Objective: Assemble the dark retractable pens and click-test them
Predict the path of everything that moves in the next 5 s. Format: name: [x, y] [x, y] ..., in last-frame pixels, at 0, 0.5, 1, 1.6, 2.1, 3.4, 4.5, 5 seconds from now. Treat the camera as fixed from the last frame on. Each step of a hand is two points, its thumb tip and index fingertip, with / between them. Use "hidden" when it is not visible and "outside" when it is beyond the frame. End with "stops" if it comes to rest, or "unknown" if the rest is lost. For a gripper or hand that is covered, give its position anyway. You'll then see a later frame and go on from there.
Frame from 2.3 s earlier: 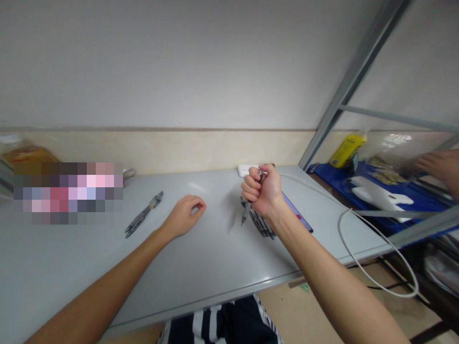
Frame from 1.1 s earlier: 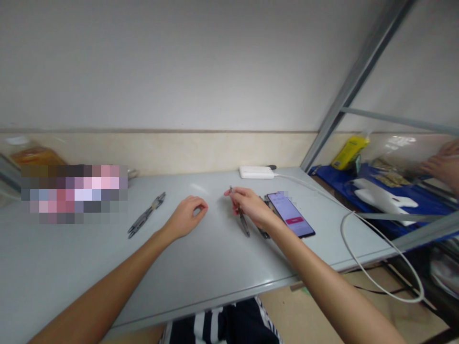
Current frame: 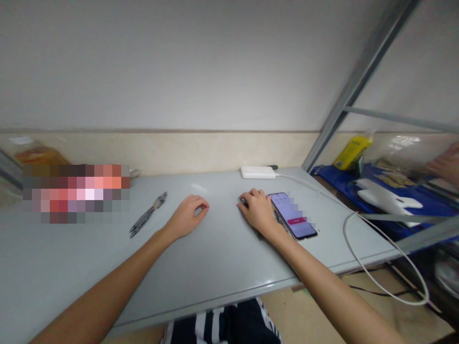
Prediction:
dark retractable pen: [149, 216] [149, 216] [152, 221] [219, 213] [222, 208] [230, 212] [231, 205] [230, 201]
left hand: [207, 207]/[209, 211] [192, 200]/[188, 193] [182, 205]/[187, 200] [223, 216]/[223, 211] [219, 213]/[218, 211] [217, 213]/[211, 219] [215, 207]/[212, 203] [212, 201]/[209, 203]
right hand: [240, 203]/[241, 200] [239, 201]/[239, 199] [235, 205]/[233, 202] [224, 217]/[219, 213] [232, 206]/[232, 213] [237, 210]/[239, 225] [239, 206]/[235, 211] [242, 201]/[239, 196]

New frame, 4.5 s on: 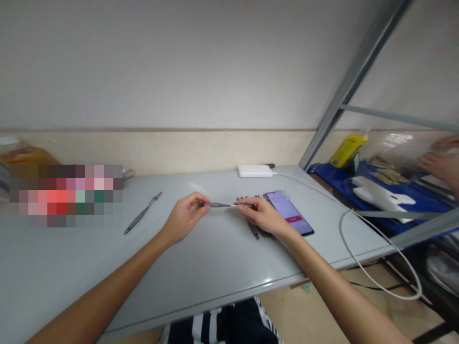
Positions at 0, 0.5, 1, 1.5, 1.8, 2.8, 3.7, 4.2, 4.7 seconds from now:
left hand: [211, 208]/[209, 203] [208, 201]/[205, 203] [207, 201]/[205, 203] [205, 199]/[204, 202] [201, 194]/[197, 210] [193, 191]/[190, 208] [203, 196]/[200, 208] [205, 198]/[202, 201] [206, 200]/[204, 202]
right hand: [236, 206]/[232, 211] [239, 201]/[235, 195] [240, 198]/[237, 206] [240, 199]/[237, 199] [240, 202]/[238, 197] [251, 198]/[250, 191] [238, 203]/[237, 208] [239, 205]/[238, 203] [239, 204]/[240, 214]

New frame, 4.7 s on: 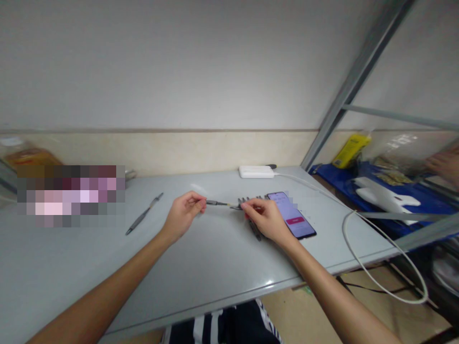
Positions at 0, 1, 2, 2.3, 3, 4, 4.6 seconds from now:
dark retractable pen: [226, 204] [229, 210] [226, 214] [227, 216] [231, 210] [247, 199] [248, 200]
left hand: [208, 201]/[205, 203] [212, 205]/[211, 213] [218, 216]/[217, 225] [214, 213]/[213, 224] [221, 212]/[220, 222] [212, 205]/[213, 208] [213, 207]/[213, 212]
right hand: [241, 205]/[242, 215] [243, 211]/[239, 214] [244, 214]/[238, 215] [241, 219]/[236, 218] [240, 208]/[237, 206] [254, 160]/[255, 182] [250, 167]/[256, 183]

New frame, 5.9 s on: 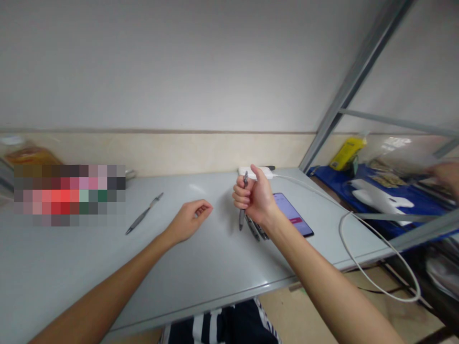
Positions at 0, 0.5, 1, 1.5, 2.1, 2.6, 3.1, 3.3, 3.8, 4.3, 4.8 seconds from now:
dark retractable pen: [244, 201] [238, 217] stops
dark retractable pen: [145, 213] [145, 213] [141, 217] [175, 213] [220, 209] [225, 203] [227, 199] [227, 199] [228, 209] [228, 215] [226, 216]
left hand: [213, 209]/[213, 213] [202, 204]/[204, 205] [176, 199]/[175, 192] [175, 202]/[188, 194] [216, 215]/[219, 211] [206, 201]/[204, 200] [205, 201]/[204, 201] [204, 200]/[203, 200] [208, 208]/[208, 206] [209, 211]/[205, 214] [208, 212]/[203, 221]
right hand: [248, 167]/[245, 185] [227, 201]/[230, 202] [237, 203]/[236, 197] [236, 201]/[234, 201] [225, 210]/[224, 215] [244, 195]/[244, 207] [248, 193]/[242, 212] [252, 190]/[243, 209] [236, 209]/[238, 216] [234, 215]/[235, 229] [231, 217]/[238, 230]

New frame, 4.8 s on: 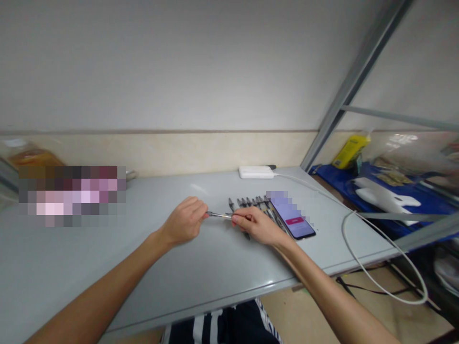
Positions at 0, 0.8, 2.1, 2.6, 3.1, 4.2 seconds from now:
dark retractable pen: [225, 216] [217, 227] [218, 222] [220, 223] [229, 207] [223, 201]
left hand: [208, 212]/[203, 221] [211, 212]/[204, 222] [209, 220]/[205, 224] [212, 217]/[208, 221] [208, 203]/[209, 202] [201, 196]/[201, 205]
right hand: [230, 217]/[238, 230] [216, 230]/[232, 243] [225, 226]/[228, 226] [222, 228]/[230, 240] [234, 213]/[242, 222] [237, 200]/[237, 212]

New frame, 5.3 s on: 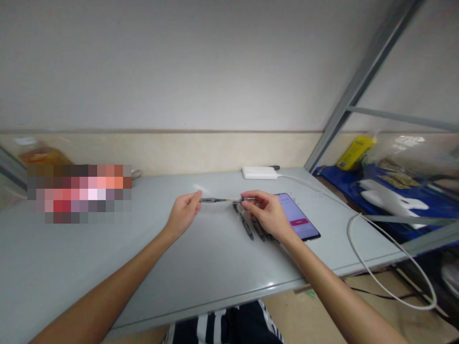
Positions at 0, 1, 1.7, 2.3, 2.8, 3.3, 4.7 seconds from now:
dark retractable pen: [225, 200] [227, 196] [227, 197] [225, 201] [230, 203] [230, 204] [230, 210]
left hand: [201, 191]/[196, 210] [196, 188]/[192, 208] [196, 189]/[192, 207] [201, 192]/[196, 211] [211, 199]/[209, 204] [212, 199]/[207, 201] [215, 203]/[207, 208]
right hand: [242, 202]/[240, 197] [254, 197]/[254, 192] [254, 197]/[252, 193] [241, 206]/[238, 198] [245, 195]/[246, 219] [244, 203]/[247, 219] [240, 214]/[235, 212]

